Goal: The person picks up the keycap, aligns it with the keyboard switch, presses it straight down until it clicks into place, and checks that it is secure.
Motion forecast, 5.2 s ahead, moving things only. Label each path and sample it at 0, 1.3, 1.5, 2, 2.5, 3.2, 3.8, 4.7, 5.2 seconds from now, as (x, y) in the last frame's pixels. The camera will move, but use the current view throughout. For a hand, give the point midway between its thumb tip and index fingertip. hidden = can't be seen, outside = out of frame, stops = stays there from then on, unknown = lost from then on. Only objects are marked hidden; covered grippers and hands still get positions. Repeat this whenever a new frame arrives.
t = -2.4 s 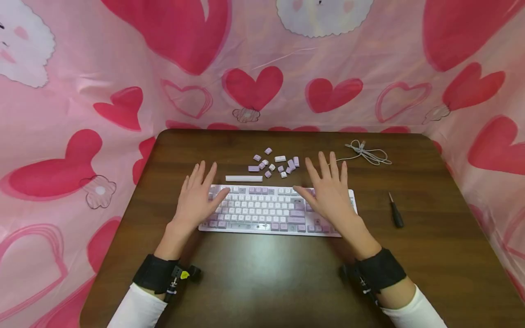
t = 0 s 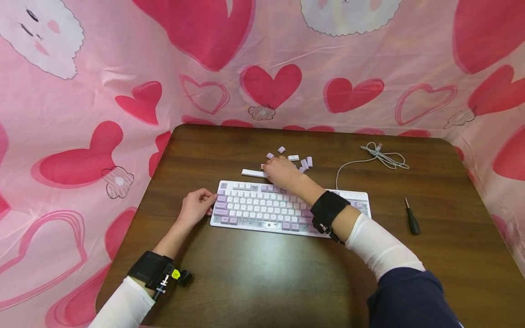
long white spacebar keycap: (258, 174) (259, 194) (259, 196) (258, 203) (256, 207) (256, 212) (257, 218) stops
left hand: (215, 199) (214, 199) (214, 199) (230, 195) (243, 212) (242, 214) (244, 220) (243, 225) (243, 226)
right hand: (267, 175) (274, 198) (275, 202) (275, 208) (273, 212) (274, 217) (274, 222) stops

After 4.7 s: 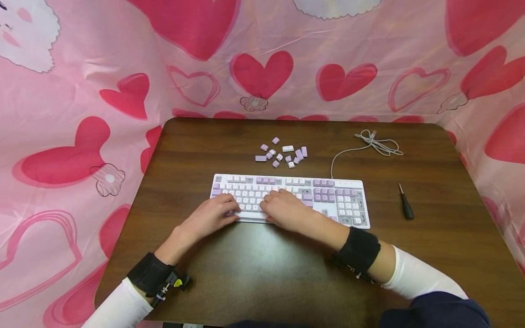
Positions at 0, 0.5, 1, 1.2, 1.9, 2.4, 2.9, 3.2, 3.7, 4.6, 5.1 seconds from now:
small white keycap: (291, 164) (291, 164) (291, 164) (291, 164) (291, 164) (291, 164) (291, 164) (291, 164) (291, 164) (296, 167) (316, 172)
left hand: (238, 218) (239, 219) (238, 221) (239, 220) (240, 219) (215, 181) stops

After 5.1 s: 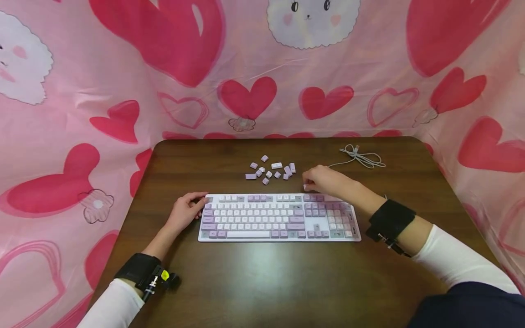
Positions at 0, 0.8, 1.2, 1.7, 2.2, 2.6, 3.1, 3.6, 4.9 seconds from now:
small white keycap: (305, 186) (341, 207) (342, 211) hidden hidden hidden hidden (344, 209) hidden
right hand: (307, 190) (343, 211) stops

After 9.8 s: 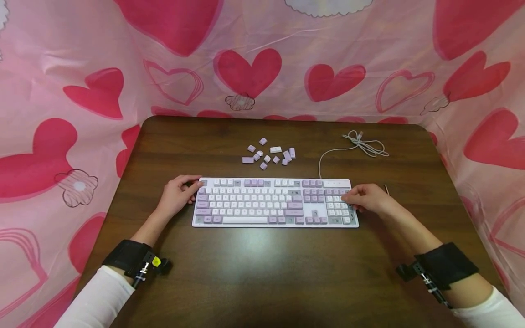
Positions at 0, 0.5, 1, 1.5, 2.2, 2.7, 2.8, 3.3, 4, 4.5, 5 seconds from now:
oblong purple keycap: (292, 152) (292, 152) (292, 152) (292, 152) (292, 152) (292, 152) (292, 152) (292, 152) (293, 153) (310, 159) (338, 179)
right hand: (347, 201) (349, 202) (349, 203) (348, 203) (355, 201) (356, 198) (356, 192) (325, 159) (293, 155) (309, 161) (337, 181)

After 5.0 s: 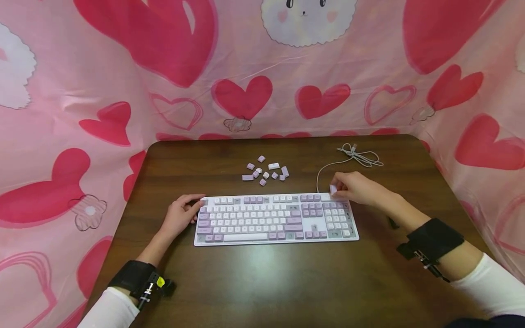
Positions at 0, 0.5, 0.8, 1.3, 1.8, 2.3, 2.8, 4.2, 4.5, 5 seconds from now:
oblong purple keycap: (334, 190) (349, 217) (352, 226) stops
right hand: (333, 193) (351, 220) (355, 231) (355, 231) (354, 232) (353, 234) (352, 234) (317, 193) (298, 180) (284, 173)

